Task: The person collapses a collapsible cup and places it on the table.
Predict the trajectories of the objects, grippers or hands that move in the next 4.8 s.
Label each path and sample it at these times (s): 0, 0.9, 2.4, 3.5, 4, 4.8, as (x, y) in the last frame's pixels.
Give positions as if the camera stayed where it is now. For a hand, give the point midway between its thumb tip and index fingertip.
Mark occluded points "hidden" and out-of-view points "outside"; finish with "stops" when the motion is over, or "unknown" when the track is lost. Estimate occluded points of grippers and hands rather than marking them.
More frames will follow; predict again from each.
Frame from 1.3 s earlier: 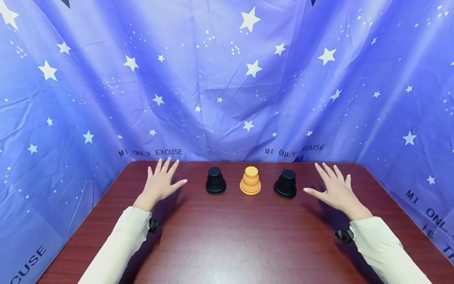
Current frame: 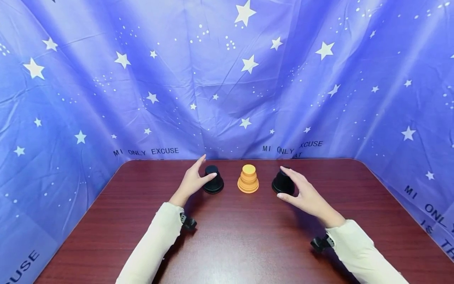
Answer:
black collapsible cup: (213, 180) (215, 180) (239, 185) (242, 196) (243, 197) (244, 193)
left hand: (213, 165) (222, 172) (245, 180) stops
right hand: (284, 182) (256, 190) (252, 187) (255, 189) (255, 188) (252, 183)

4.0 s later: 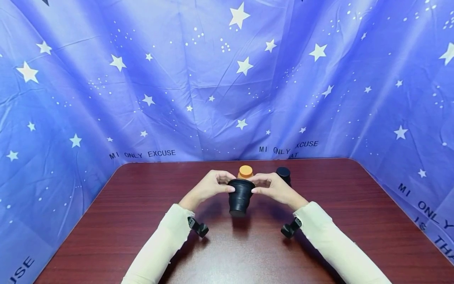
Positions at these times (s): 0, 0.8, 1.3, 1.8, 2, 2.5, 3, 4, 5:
black collapsible cup: (240, 197) (240, 193) (244, 182) (245, 183) (244, 184) (243, 186) (241, 182) (242, 185) (242, 188)
left hand: (240, 186) (240, 183) (240, 176) (239, 176) (238, 176) (239, 180) (238, 173) (242, 173) (244, 178)
right hand: (252, 188) (248, 183) (254, 175) (255, 175) (254, 176) (254, 178) (254, 178) (251, 178) (248, 181)

